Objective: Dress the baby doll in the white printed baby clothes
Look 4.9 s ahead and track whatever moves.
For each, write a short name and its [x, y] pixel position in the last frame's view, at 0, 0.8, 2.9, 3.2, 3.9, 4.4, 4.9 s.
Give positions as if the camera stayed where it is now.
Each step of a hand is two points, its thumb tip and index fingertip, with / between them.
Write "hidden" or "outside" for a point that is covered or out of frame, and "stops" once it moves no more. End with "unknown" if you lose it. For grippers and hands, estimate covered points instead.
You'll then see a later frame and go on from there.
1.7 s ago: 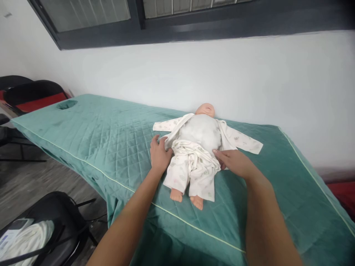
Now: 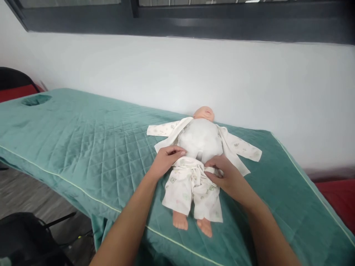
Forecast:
white printed baby pants: [192, 186] [195, 180] stops
left hand: [185, 152]/[186, 153] [197, 148]/[191, 155] [194, 147]/[195, 146] [189, 145]/[189, 147] [179, 138]/[180, 133] [191, 140]/[191, 136] [190, 137]/[186, 128]
right hand: [206, 172]/[207, 171] [207, 150]/[209, 150] [211, 156]/[216, 147] [212, 155]/[217, 148] [223, 147]/[224, 147] [211, 153]/[214, 147] [211, 153]/[215, 146]

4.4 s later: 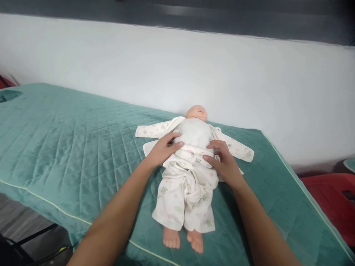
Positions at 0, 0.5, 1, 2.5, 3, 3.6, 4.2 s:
left hand: [184, 143]/[183, 138] [183, 140]/[178, 130] [185, 141]/[179, 129] [178, 140]/[179, 138] [187, 154]/[188, 143] [181, 142]/[181, 142] [172, 136]/[175, 135]
right hand: [205, 157]/[208, 150] [205, 157]/[208, 149] [205, 157]/[209, 150] [203, 159]/[210, 157] stops

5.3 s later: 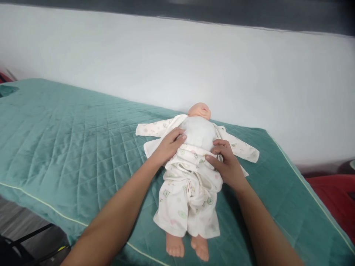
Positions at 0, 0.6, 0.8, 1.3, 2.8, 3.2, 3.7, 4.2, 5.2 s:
white printed baby pants: [191, 187] [191, 187] [191, 187] [191, 187] [193, 182] stops
left hand: [186, 136]/[188, 139] [189, 138]/[195, 130] [190, 139]/[194, 130] [196, 152]/[189, 153] [182, 137]/[180, 137] [178, 132]/[177, 133] [178, 135]/[178, 140] [175, 141]/[178, 139] [172, 144]/[175, 142]
right hand: [208, 157]/[213, 158] [208, 156]/[213, 157] [208, 156]/[213, 158] [209, 144]/[211, 146] [216, 144]/[217, 145] [216, 146]/[217, 146] [214, 147]/[213, 144] [216, 151]/[216, 154] [216, 147]/[214, 148]

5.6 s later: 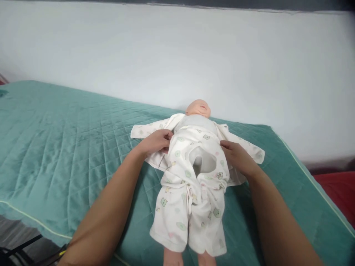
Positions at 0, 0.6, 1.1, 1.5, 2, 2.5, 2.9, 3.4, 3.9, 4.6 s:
left hand: [172, 147]/[172, 143] [176, 143]/[178, 144] [182, 146]/[185, 144] [186, 140]/[186, 141] [185, 139]/[187, 138] unknown
right hand: [216, 147]/[220, 155] [217, 151]/[219, 154] [218, 151]/[217, 153] [212, 149]/[208, 145] unknown

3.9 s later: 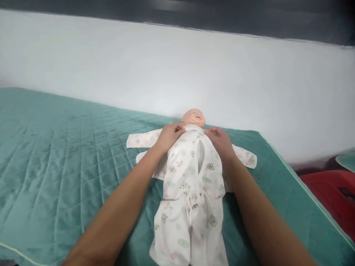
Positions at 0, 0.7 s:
left hand: [184, 131]/[183, 132] [171, 148]/[173, 148]
right hand: [205, 131]/[207, 134] [214, 153]/[211, 151]

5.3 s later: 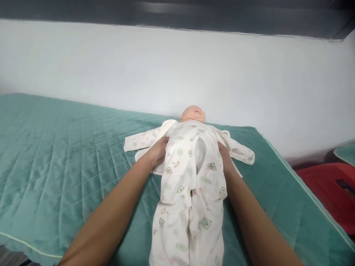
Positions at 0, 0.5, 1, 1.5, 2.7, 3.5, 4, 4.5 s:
white printed baby pants: [192, 189] [193, 189] [192, 186] [192, 183] [190, 186] [197, 196] [195, 191] [199, 199]
left hand: [183, 143]/[183, 144] [172, 146]/[173, 148] [180, 131]/[183, 131] [179, 128]/[175, 132] [173, 138]/[178, 128] [199, 250]/[205, 227] outside/[212, 247] [191, 263]/[196, 258]
right hand: [205, 146]/[202, 146] [215, 141]/[212, 145] [200, 131]/[199, 133] [198, 129]/[203, 136] unknown

